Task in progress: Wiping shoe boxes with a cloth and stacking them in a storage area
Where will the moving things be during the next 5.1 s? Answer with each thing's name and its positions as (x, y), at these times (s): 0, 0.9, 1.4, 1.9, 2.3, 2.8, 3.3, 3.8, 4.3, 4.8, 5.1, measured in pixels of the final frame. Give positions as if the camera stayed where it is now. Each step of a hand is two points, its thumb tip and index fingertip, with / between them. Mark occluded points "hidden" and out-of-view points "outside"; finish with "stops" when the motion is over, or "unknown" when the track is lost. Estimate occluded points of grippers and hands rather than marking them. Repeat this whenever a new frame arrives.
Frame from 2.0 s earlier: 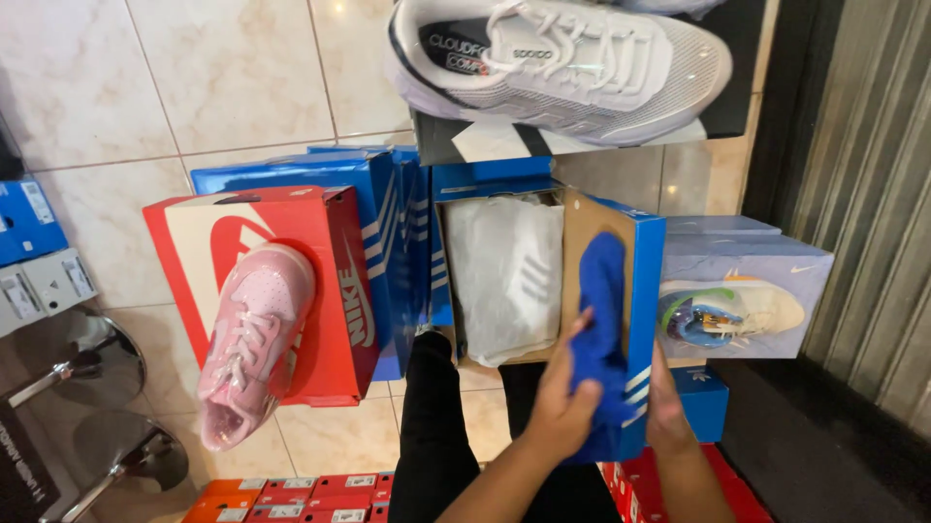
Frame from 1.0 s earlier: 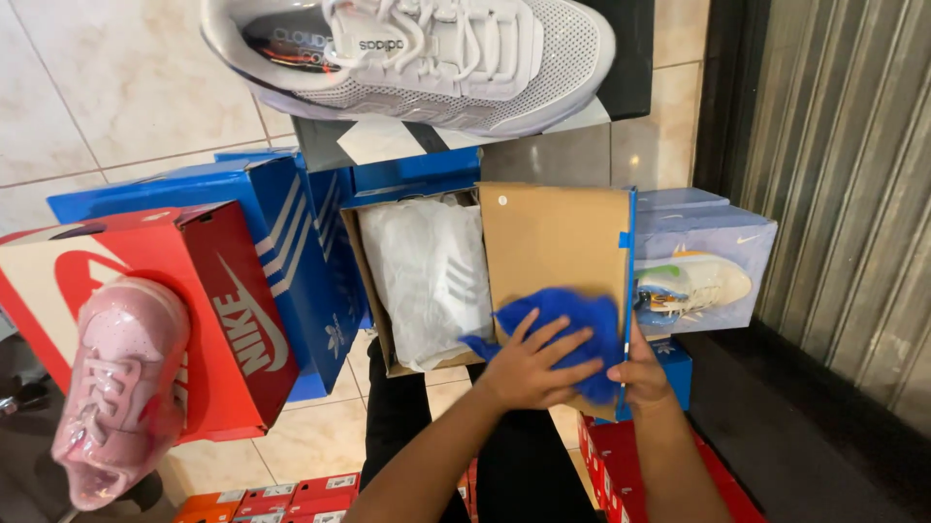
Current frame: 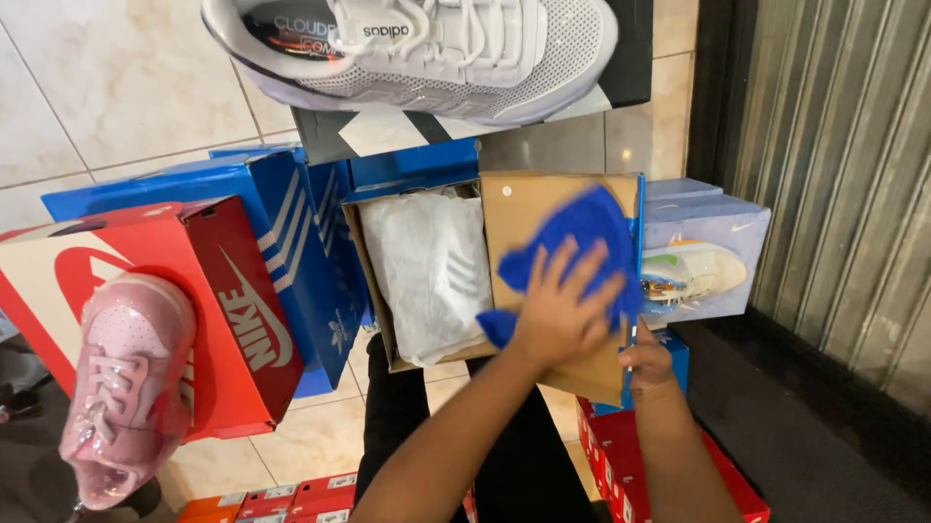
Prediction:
blue cleaning cloth: (570, 261) (387, 434) (362, 367) (428, 495) outside (567, 472) (591, 431) (580, 432) (556, 457) (532, 376) (449, 293)
blue Adidas shoe box: (487, 279) (425, 280) (460, 290) (574, 386) (580, 518) (649, 449) (657, 405) (661, 400) (662, 390) stops
left hand: (606, 313)/(629, 278) (398, 419)/(386, 413) (425, 309)/(378, 257) (444, 457)/(448, 443) outside/(499, 488) (601, 460)/(581, 426) (617, 420)/(605, 399) (605, 416)/(587, 400) (562, 430)/(562, 429) (483, 376)/(479, 352) (451, 316)/(440, 287)
right hand: (625, 364)/(615, 304) (386, 358)/(400, 314) (544, 314)/(528, 305) (675, 394)/(657, 373) outside/(664, 479) (691, 452)/(702, 437) (680, 403)/(716, 405) (685, 406)/(708, 409) (640, 428)/(651, 422) (519, 392)/(527, 374) (450, 333)/(450, 304)

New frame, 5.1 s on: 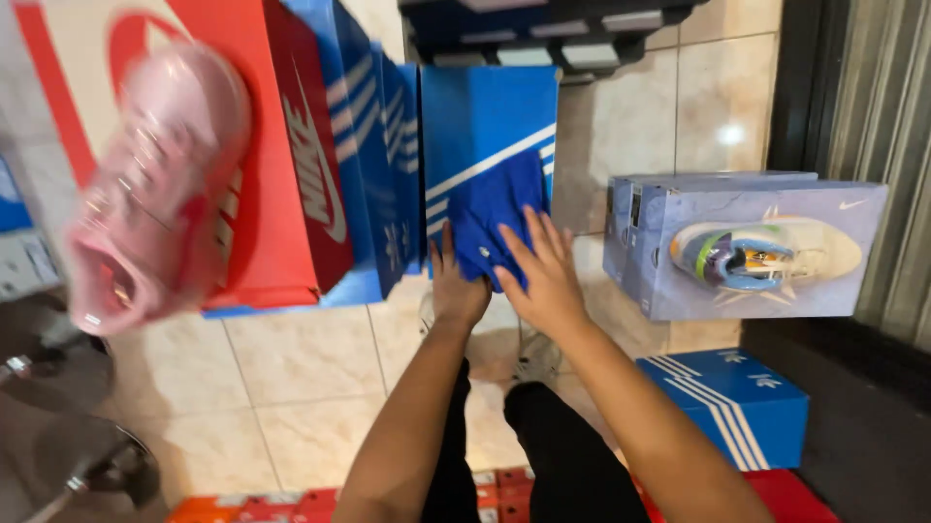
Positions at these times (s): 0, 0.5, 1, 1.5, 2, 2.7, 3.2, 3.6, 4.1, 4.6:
blue cleaning cloth: (498, 215) (514, 114) (495, 106) (496, 93) (492, 122) (541, 175) (529, 198) (490, 229) (500, 224) (490, 190)
left hand: (493, 270)/(482, 234) (500, 262)/(496, 228) (499, 244)/(497, 209) (501, 246)/(498, 212) (496, 254)/(494, 221) (456, 228)/(446, 201) (450, 231)/(443, 201) (449, 227)/(448, 201) (455, 221)/(447, 189) (456, 214)/(455, 193)
right hand: (496, 270)/(498, 228) (478, 139)/(487, 94) (450, 54)/(471, 41) (459, 44)/(461, 50) (469, 150)/(472, 103) (517, 195)/(513, 152) (509, 218)/(505, 177) (469, 250)/(463, 211) (478, 243)/(472, 204) (464, 214)/(459, 172)

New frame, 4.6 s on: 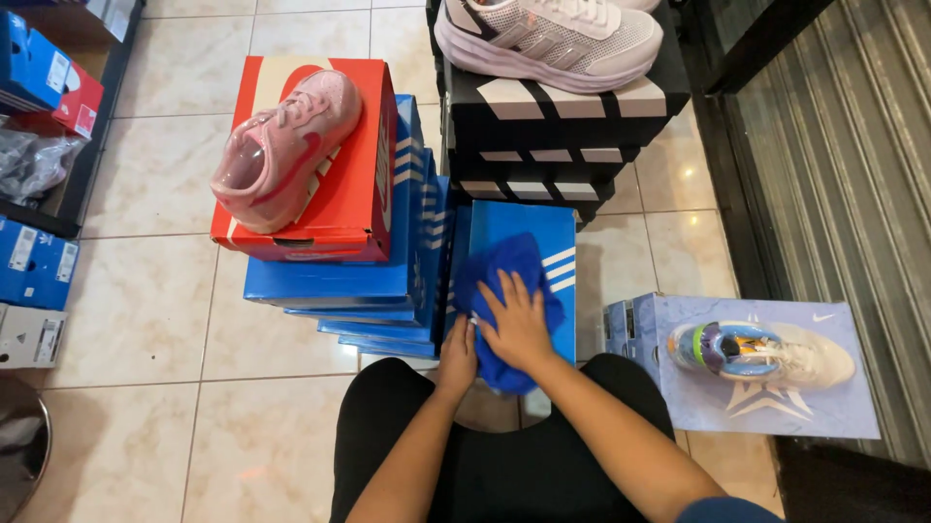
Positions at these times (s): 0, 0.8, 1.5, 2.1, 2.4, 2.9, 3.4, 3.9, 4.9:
blue cleaning cloth: (506, 302) (549, 332) (537, 386) (518, 370) (484, 381) (508, 385) (476, 311) (472, 258) (470, 340)
left hand: (470, 327)/(470, 310) (473, 324)/(464, 300) (469, 333)/(458, 306) (473, 333)/(465, 303) (475, 328)/(467, 300) (527, 429)/(503, 357) (486, 297)/(460, 297) (477, 237)/(470, 245) (471, 297)/(469, 318)
right hand: (480, 323)/(479, 285) (565, 285)/(568, 296) (574, 360)/(578, 365) (563, 365)/(537, 353) (472, 370)/(465, 375) (523, 385)/(496, 373) (509, 316)/(533, 276) (510, 316)/(530, 276) (505, 313)/(525, 280)

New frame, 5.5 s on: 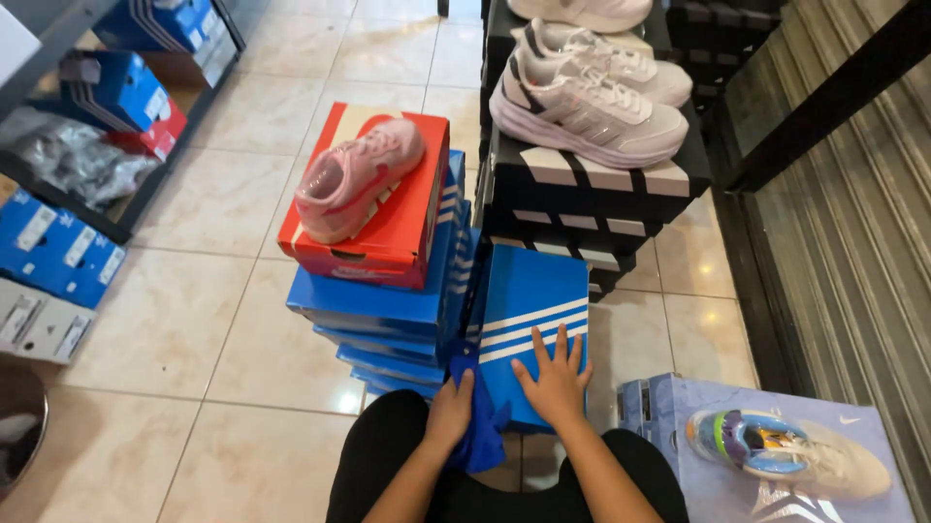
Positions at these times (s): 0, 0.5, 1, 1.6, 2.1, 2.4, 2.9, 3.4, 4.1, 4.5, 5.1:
blue cleaning cloth: (479, 414) (625, 331) (619, 334) (611, 379) (631, 358) (635, 289) (617, 281) (593, 267) (433, 426) (415, 465) (487, 363)
blue Adidas shoe box: (534, 334) (558, 336) (558, 331) (547, 337) (550, 338) (545, 335) (533, 335) (537, 329) (480, 319) (510, 329) (541, 349)
left hand: (471, 372)/(472, 378) (644, 339)/(641, 304) (635, 352)/(638, 315) (618, 413)/(627, 378) (647, 383)/(649, 350) (653, 306)/(649, 272) (641, 297)/(633, 263) (609, 279)/(597, 248) (425, 396)/(423, 408) (440, 432)/(419, 453) (492, 326)/(479, 287)
right hand: (513, 360)/(533, 331) (702, 371)/(650, 325) (693, 370)/(656, 340) (663, 368)/(633, 348) (668, 371)/(639, 349) (670, 371)/(644, 351) (690, 427)/(669, 407) (658, 366)/(644, 353) (505, 318)/(524, 282) (448, 344)/(483, 310) (538, 374)/(547, 334)

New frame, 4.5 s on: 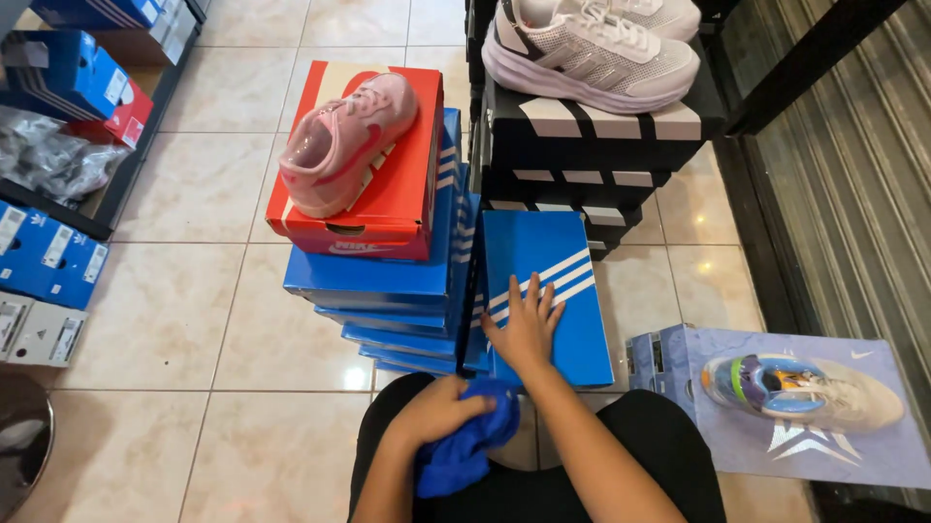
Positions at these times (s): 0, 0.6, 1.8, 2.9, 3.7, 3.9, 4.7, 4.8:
blue cleaning cloth: (468, 436) (523, 331) outside outside outside outside outside outside
blue Adidas shoe box: (541, 296) (575, 313) outside outside outside outside outside outside
left hand: (490, 403)/(471, 423) (526, 295)/(508, 256) outside/(476, 426) outside outside outside outside outside
right hand: (482, 316)/(514, 279) (575, 338)/(581, 299) outside outside outside outside outside outside

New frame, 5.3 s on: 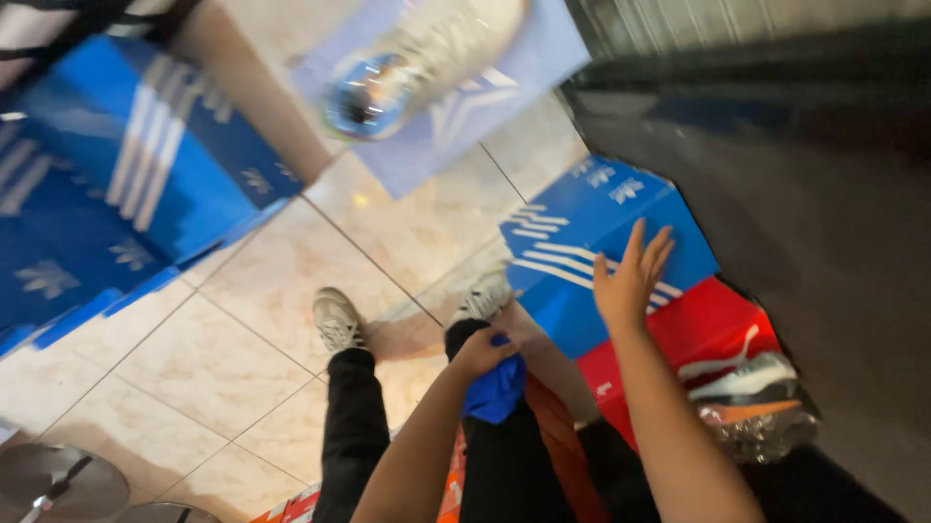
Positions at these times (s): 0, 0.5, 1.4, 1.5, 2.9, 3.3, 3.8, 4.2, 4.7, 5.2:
blue cleaning cloth: (495, 389) (284, 401) (139, 213) (139, 211) (241, 272) (91, 155) (89, 158) (103, 138) (130, 166) (153, 178)
left hand: (518, 348)/(507, 338) (232, 406)/(265, 371) (223, 242)/(208, 235) (227, 235)/(216, 230) (254, 239)/(232, 221) (246, 249)/(213, 229) (243, 252)/(208, 234) (242, 248)/(201, 236) (240, 250)/(208, 228) (219, 247)/(230, 239)
right hand: (597, 259)/(642, 223) (291, 438)/(291, 382) (166, 253)/(126, 221) (168, 250)/(128, 226) (226, 283)/(231, 260) (132, 189)/(133, 177) (80, 150)/(115, 133) (85, 137)/(125, 138) (183, 218)/(139, 189) (209, 231)/(174, 209)

